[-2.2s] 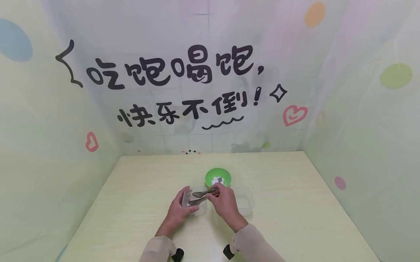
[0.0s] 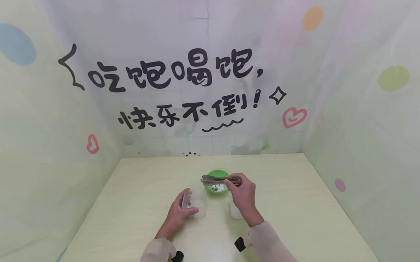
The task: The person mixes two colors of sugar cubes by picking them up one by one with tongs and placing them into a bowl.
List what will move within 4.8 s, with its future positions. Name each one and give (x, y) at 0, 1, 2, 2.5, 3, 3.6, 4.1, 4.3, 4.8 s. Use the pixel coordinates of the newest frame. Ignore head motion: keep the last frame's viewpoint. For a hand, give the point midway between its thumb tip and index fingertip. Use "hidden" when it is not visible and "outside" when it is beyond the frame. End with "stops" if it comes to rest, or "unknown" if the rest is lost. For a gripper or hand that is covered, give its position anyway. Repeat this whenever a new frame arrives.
metal tongs: (220, 180) (232, 175) (214, 190) (208, 195) (204, 197) (203, 197) (202, 197) (203, 198) (207, 195)
brown sugar cube: (203, 180) (216, 181) hidden hidden hidden hidden hidden hidden hidden
right hand: (221, 179) (232, 174) (215, 188) (206, 192) (202, 195) (200, 197) (200, 197) (200, 198) (205, 195)

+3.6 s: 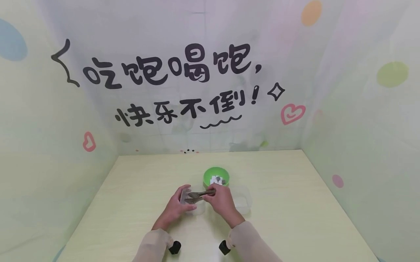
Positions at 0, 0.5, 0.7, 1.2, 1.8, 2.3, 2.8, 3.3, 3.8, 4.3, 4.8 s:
metal tongs: (201, 194) (200, 194) (201, 195) (205, 192) (211, 187) (218, 184) (224, 180) (227, 180) (221, 184) (211, 192) (207, 195)
brown sugar cube: hidden hidden hidden (190, 194) (194, 187) (200, 180) (207, 174) (212, 176) stops
right hand: (199, 195) (198, 195) (198, 195) (203, 192) (210, 189) (216, 186) (223, 182) (225, 182) (219, 186) (210, 193) (207, 193)

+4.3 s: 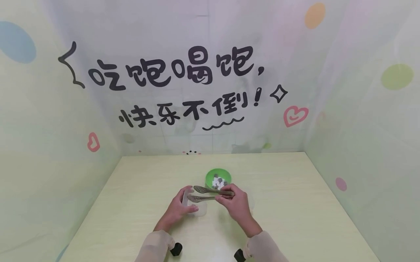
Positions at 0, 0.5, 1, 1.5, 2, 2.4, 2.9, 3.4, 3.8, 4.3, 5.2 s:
metal tongs: (213, 194) (209, 196) (207, 196) (206, 197) (206, 196) (205, 196) (204, 196) (204, 196) (207, 194) (212, 188) (224, 181)
brown sugar cube: hidden hidden hidden hidden hidden hidden hidden hidden (192, 195) (196, 188) (205, 177)
right hand: (212, 194) (209, 194) (205, 193) (204, 194) (204, 193) (202, 195) (202, 195) (202, 196) (204, 193) (211, 189) (224, 183)

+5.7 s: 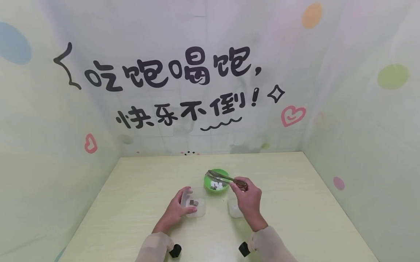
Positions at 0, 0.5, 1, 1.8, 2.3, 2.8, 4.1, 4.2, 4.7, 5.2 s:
metal tongs: (227, 180) (227, 180) (217, 187) (209, 193) (205, 196) (202, 196) (207, 194) (209, 193) (213, 190) (218, 188)
brown sugar cube: (209, 175) (210, 185) stops
brown sugar cube: (191, 202) (191, 202) (191, 202) (191, 202) hidden hidden (192, 196) (192, 195) (194, 190) (199, 185)
right hand: (227, 181) (226, 182) (217, 187) (208, 192) (204, 193) (201, 193) (204, 193) (205, 193) (212, 190) (218, 188)

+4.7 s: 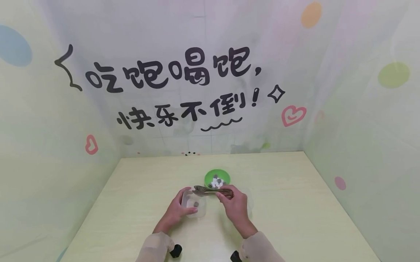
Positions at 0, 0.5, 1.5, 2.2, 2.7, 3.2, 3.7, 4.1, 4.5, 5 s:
metal tongs: (213, 191) (219, 188) (228, 180) (231, 179) (221, 186) (212, 192) (208, 195) (206, 195) stops
brown sugar cube: (194, 190) (200, 185) (210, 175) (214, 182) stops
right hand: (212, 191) (218, 188) (228, 181) (230, 180) (220, 187) (212, 191) (208, 190) (204, 192) (202, 195) (201, 196)

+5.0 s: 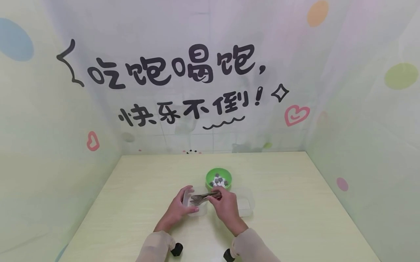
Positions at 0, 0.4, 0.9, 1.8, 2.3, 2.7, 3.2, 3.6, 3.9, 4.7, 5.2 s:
metal tongs: (206, 196) (209, 194) (213, 192) (223, 181) (225, 175) (229, 173) (231, 174) (226, 178) (222, 182) (211, 192) (206, 194)
brown sugar cube: (194, 200) (194, 197) (195, 193) (203, 179) (206, 173) (209, 170) (217, 184) hidden hidden hidden hidden
right hand: (203, 195) (207, 192) (212, 190) (222, 181) (226, 175) (230, 174) (232, 174) (227, 178) (223, 181) (210, 188) (206, 190)

